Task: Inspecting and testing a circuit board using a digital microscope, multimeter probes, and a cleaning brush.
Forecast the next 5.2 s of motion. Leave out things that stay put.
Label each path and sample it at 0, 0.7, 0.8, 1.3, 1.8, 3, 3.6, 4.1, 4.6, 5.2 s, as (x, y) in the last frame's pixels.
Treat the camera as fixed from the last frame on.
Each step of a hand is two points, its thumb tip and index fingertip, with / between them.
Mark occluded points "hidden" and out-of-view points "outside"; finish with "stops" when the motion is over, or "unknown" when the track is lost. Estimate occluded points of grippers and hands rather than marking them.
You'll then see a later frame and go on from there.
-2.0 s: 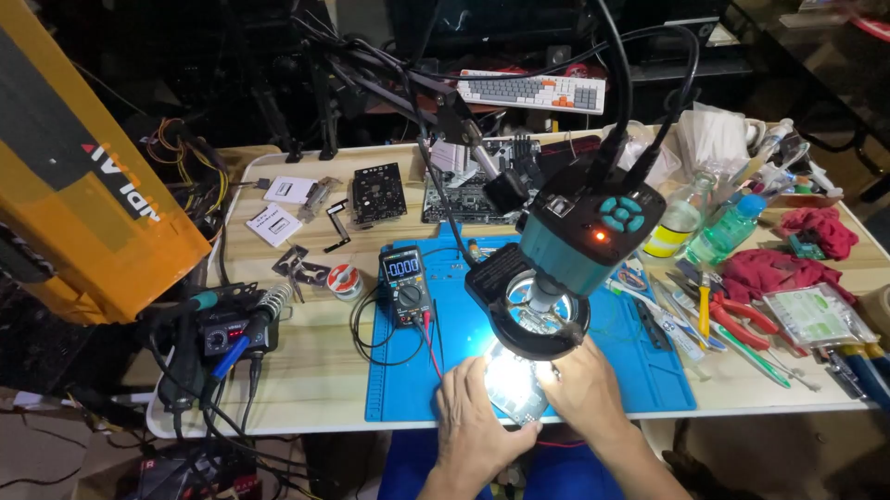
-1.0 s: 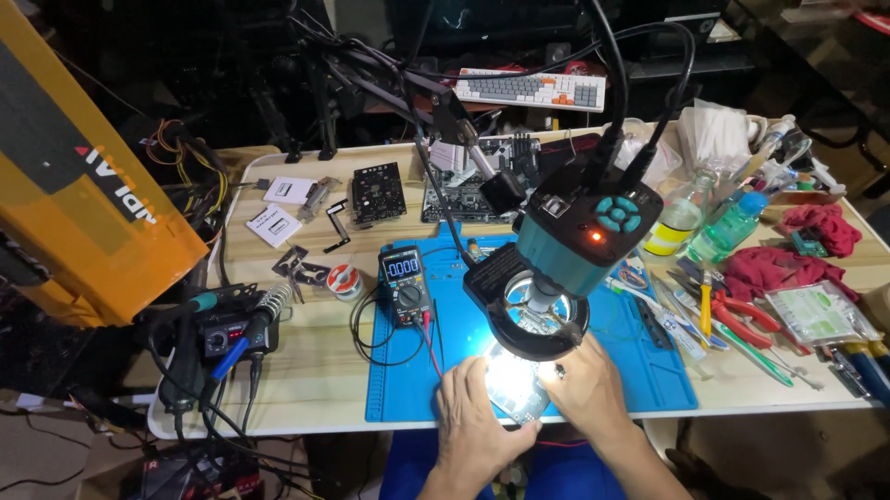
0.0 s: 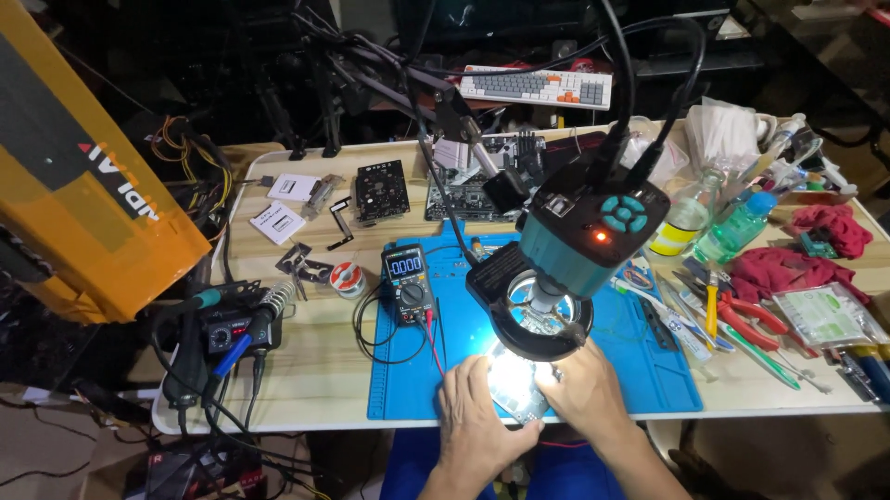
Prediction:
right hand: (548, 374)/(550, 367) (546, 370)/(545, 363) (539, 379)/(553, 379) (546, 376)/(553, 374) (554, 377)/(570, 383) (564, 372)/(564, 371) (550, 370)/(546, 351) (540, 366)/(547, 363) (540, 366)/(539, 355) (540, 381)/(561, 389)

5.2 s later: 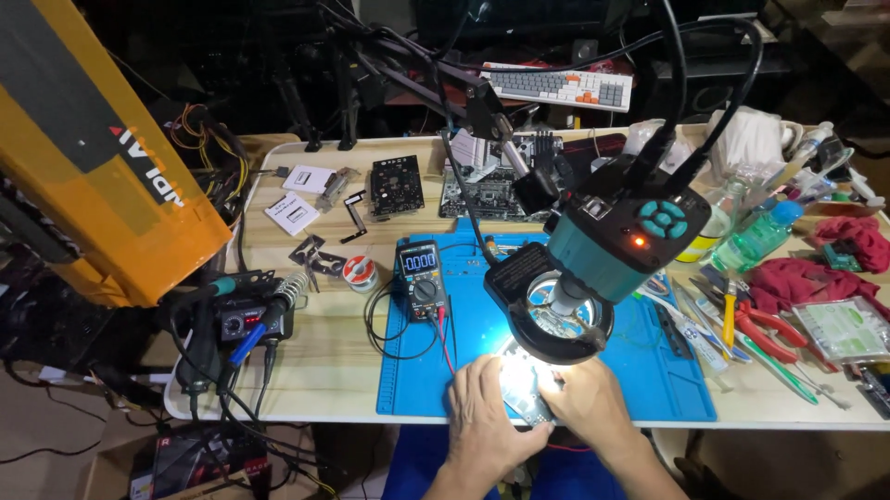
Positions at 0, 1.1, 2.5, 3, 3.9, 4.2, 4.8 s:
white and blue toothbrush: (681, 318) (681, 318) (681, 318) (681, 318) (685, 312) (680, 310) (689, 291)
small circuit board: (526, 386) (527, 386) (543, 377) stops
thin metal hand tool: (556, 376) (566, 374) (719, 378) hidden hidden hidden hidden
left hand: (547, 429)/(501, 363) (546, 429)/(500, 364) (543, 427)/(494, 370) (544, 428)/(493, 389) (545, 426)/(494, 378) (545, 427)/(496, 374) (548, 427)/(496, 367)
right hand: (549, 383)/(571, 392) (558, 374)/(565, 373) (705, 352)/(706, 342) (819, 351)/(845, 340) (720, 334)/(710, 323) (694, 326)/(688, 313) (717, 303)/(708, 295)

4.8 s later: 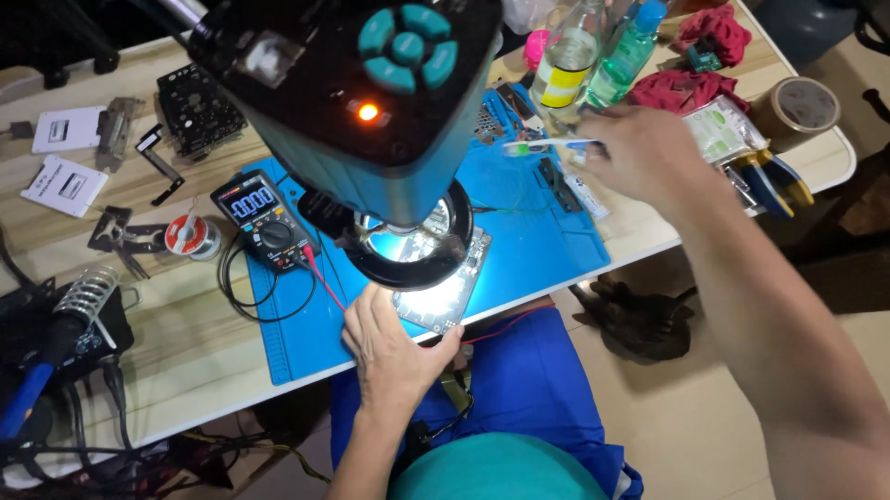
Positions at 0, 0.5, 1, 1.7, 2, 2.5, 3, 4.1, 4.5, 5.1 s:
white and blue toothbrush: (559, 143) (627, 175) (473, 273) (468, 268) (471, 266) (472, 269) (466, 276) (461, 284) (469, 279) (459, 291)
right hand: (591, 146)/(582, 139) (677, 178)/(658, 151) (496, 277)/(482, 268) (501, 273)/(481, 264) (502, 270)/(483, 257) (502, 279)/(486, 265) (499, 286)/(482, 271) (484, 289)/(471, 273) (493, 283)/(480, 266) (482, 294)/(471, 281)

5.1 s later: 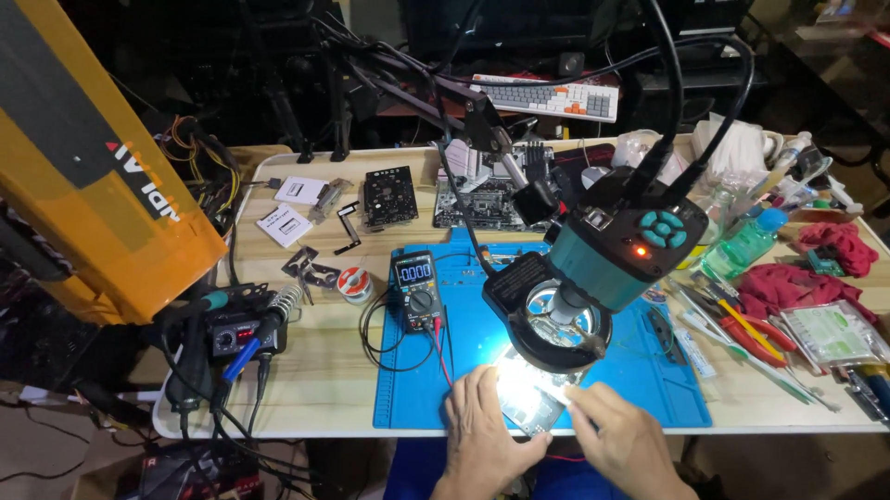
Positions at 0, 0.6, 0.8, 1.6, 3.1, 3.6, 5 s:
white and blue toothbrush: (559, 394) (561, 398) (560, 386) (600, 375) (575, 383) stops
right hand: (574, 408)/(566, 392) (581, 417)/(571, 403) (577, 403)/(568, 391) (615, 392)/(601, 371) (595, 406)/(583, 385) (583, 398)/(574, 386) (592, 404)/(581, 388)

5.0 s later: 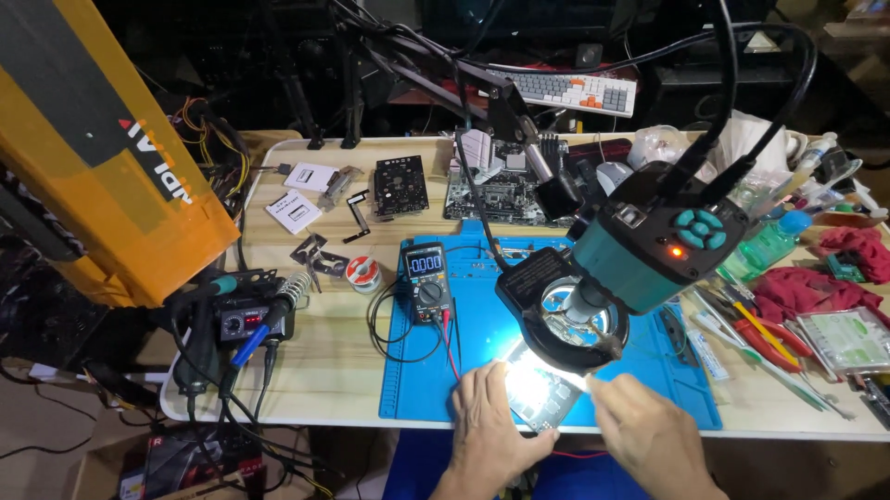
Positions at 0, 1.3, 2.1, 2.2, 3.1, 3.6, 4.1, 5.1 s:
right hand: (601, 403)/(590, 386) (585, 410)/(578, 397) (604, 397)/(594, 378) (593, 406)/(582, 386) (591, 398)/(600, 417) (597, 391)/(603, 401) (595, 396)/(585, 380) (595, 399)/(592, 402)

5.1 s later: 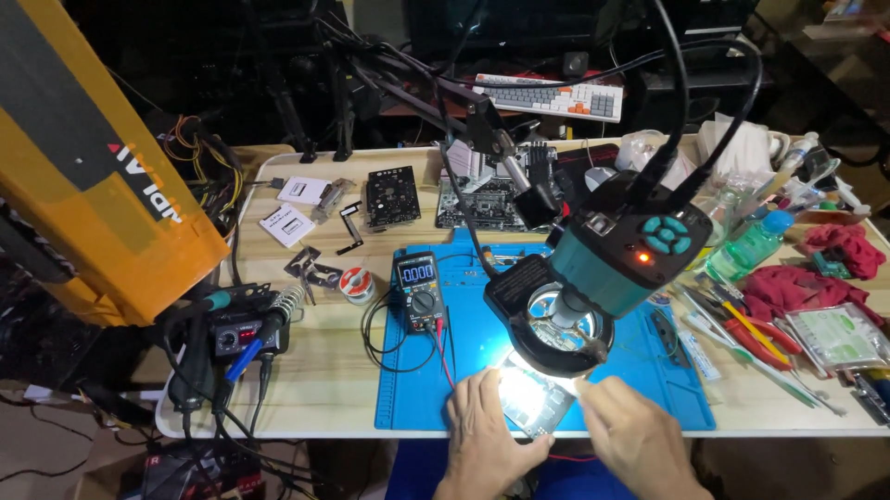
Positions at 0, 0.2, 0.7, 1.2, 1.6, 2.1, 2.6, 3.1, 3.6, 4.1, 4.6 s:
white and blue toothbrush: (570, 385) (581, 382) (555, 398) (632, 363) (656, 352) stops
left hand: (549, 436)/(499, 374) (549, 437)/(500, 374) (548, 438)/(498, 374) (550, 438)/(505, 380) (553, 442)/(509, 402) (551, 444)/(515, 408) (564, 462)/(513, 423) (550, 458)/(510, 404) (541, 450)/(506, 395) (548, 447)/(511, 404) (545, 450)/(512, 399)
right hand: (589, 401)/(586, 405) (598, 398)/(582, 379) (568, 414)/(567, 413) (645, 382)/(636, 354) (670, 373)/(659, 344) (661, 369)/(657, 344) (656, 371)/(655, 350) (674, 399)/(668, 391) (617, 477)/(642, 450) (642, 465)/(632, 447) (630, 472)/(620, 461)

